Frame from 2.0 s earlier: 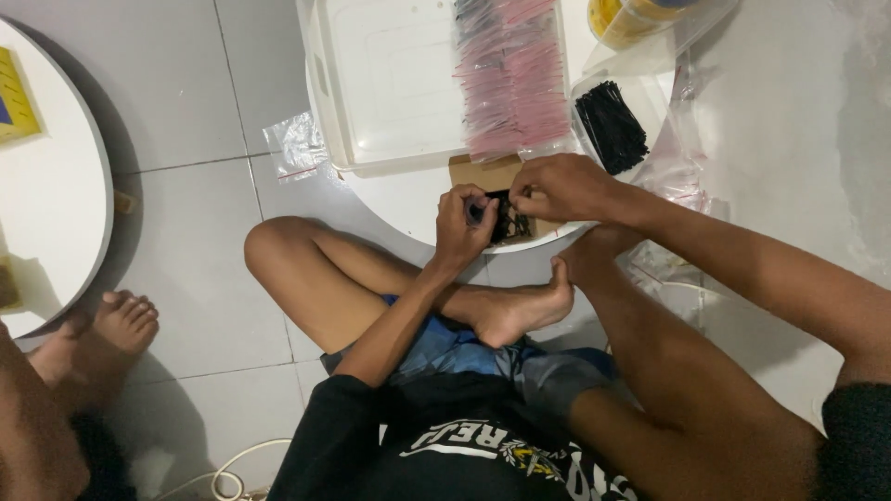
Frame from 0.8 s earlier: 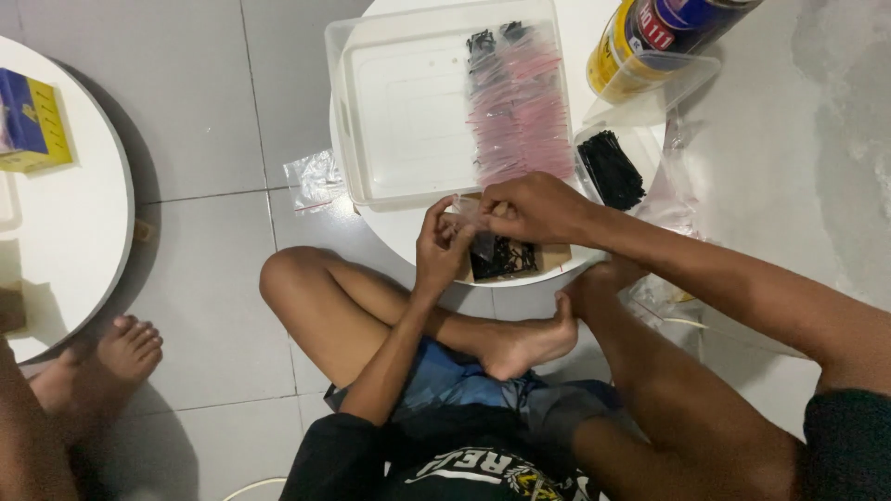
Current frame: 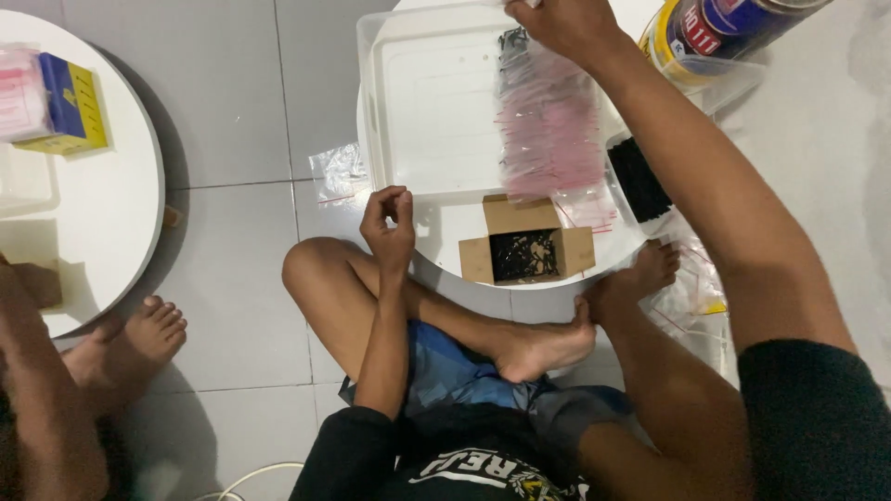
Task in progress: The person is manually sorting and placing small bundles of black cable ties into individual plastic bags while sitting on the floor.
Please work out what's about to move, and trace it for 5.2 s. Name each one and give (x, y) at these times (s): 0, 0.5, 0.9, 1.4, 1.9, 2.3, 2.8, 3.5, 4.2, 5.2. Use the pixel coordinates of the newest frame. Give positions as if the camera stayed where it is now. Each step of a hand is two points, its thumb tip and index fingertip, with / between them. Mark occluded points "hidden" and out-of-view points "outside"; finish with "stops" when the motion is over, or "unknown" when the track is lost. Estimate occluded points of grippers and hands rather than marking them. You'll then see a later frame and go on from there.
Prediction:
small clear zip bag: (518, 117) (543, 36) (554, 41) hidden hidden hidden hidden hidden hidden hidden
small clear zip bag: hidden hidden hidden hidden hidden hidden (604, 248) (535, 243) (531, 285) (528, 287)
left hand: (407, 195)/(406, 190) (414, 194)/(412, 190) (447, 207)/(446, 202) (506, 241)/(521, 223) (483, 246)/(507, 227) (488, 244)/(504, 223) (520, 253)/(527, 240) (508, 238)/(522, 219) (531, 292)/(508, 283) (531, 274)/(522, 268)

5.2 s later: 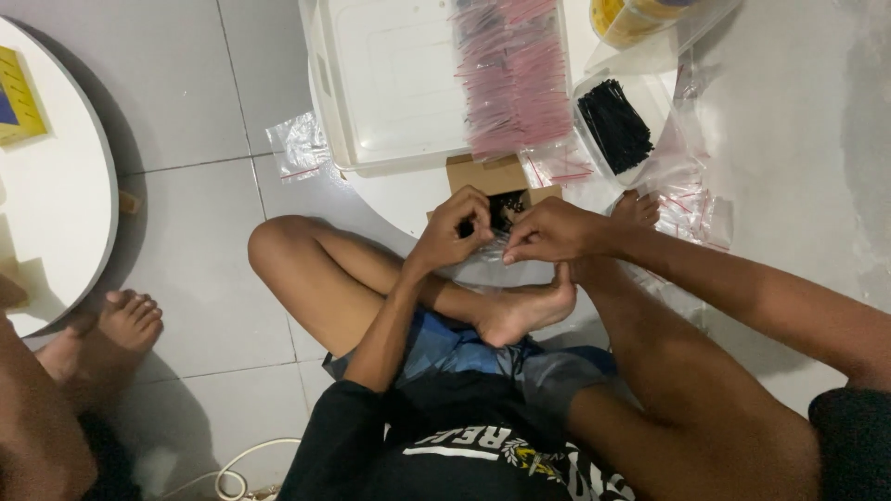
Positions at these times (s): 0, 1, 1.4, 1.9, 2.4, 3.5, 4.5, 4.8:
small clear zip bag: (494, 244) (464, 216) (473, 215) stops
left hand: (494, 229)/(486, 225) (491, 204)/(477, 199) (495, 197)/(483, 194) (495, 198)/(483, 196) (494, 193)/(484, 196) (493, 196)/(483, 200) (495, 194)/(483, 202) (498, 206)/(480, 202)
right hand: (511, 260)/(509, 256) (497, 238)/(507, 225) (507, 237)/(511, 229) (498, 217)/(489, 198) (504, 233)/(515, 224) (506, 199)/(499, 195) (517, 223)/(516, 221) (491, 216)/(481, 206)

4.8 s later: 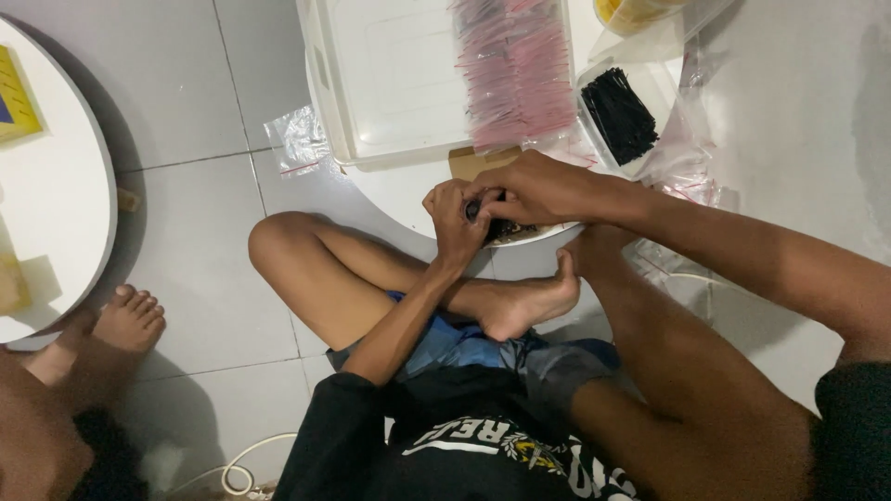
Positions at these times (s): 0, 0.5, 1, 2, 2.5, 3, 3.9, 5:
small clear zip bag: (473, 210) (469, 211) (470, 209) (470, 212) (468, 212) (469, 214) (439, 180) outside
left hand: (497, 203)/(479, 199) (489, 192)/(481, 198) (491, 191)/(482, 200) (491, 191)/(481, 201) (491, 191)/(482, 201) (494, 196)/(478, 198) (457, 195)/(461, 188) (441, 180)/(441, 171)
right hand: (490, 213)/(480, 203) (506, 237)/(507, 232) (515, 225)/(518, 222) (503, 231)/(512, 227) (519, 220)/(510, 214) (491, 214)/(479, 202) (461, 182)/(445, 152) (508, 29)/outside

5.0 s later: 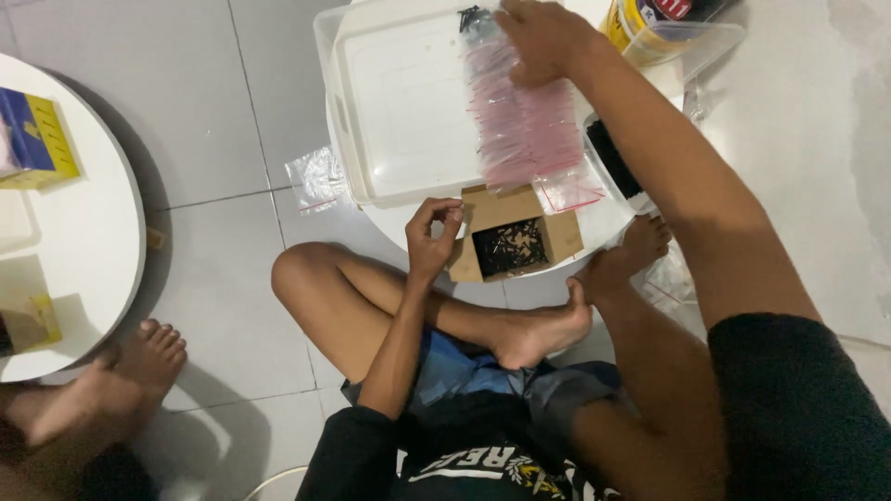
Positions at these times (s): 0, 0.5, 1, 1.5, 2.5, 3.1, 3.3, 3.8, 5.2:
small clear zip bag: (510, 31) (528, 33) (528, 33) (528, 33) (528, 33) (528, 33) (528, 33) (528, 33) hidden
small clear zip bag: hidden hidden hidden hidden (499, 235) (488, 258) (512, 270) (503, 289) (501, 260)
left hand: (459, 213)/(460, 204) (455, 212)/(457, 204) (491, 229)/(488, 211) (467, 238)/(471, 225) (483, 223)/(486, 214) (495, 243)/(472, 236) (518, 277)/(499, 258) (516, 263)/(507, 247) (505, 273)/(485, 257)
right hand: (523, 66)/(503, 12) (544, 48)/(527, 16) (603, 235)/(597, 229) (605, 246)/(611, 245) (579, 226)/(578, 223) (612, 257)/(610, 235) (588, 285)/(578, 253) (528, 302)/(518, 288) (517, 280)/(515, 275)

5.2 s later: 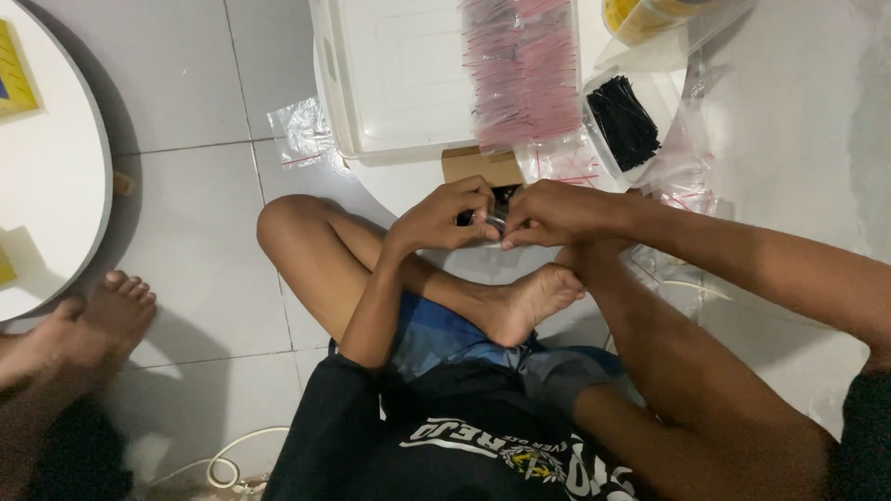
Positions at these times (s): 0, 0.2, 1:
small clear zip bag: (494, 227) (484, 201) (460, 206)
left hand: (498, 239)/(478, 223) (499, 242)/(489, 157) (495, 233)/(469, 187)
right hand: (509, 248)/(508, 244) (507, 230)/(496, 224) (512, 222)/(497, 214)

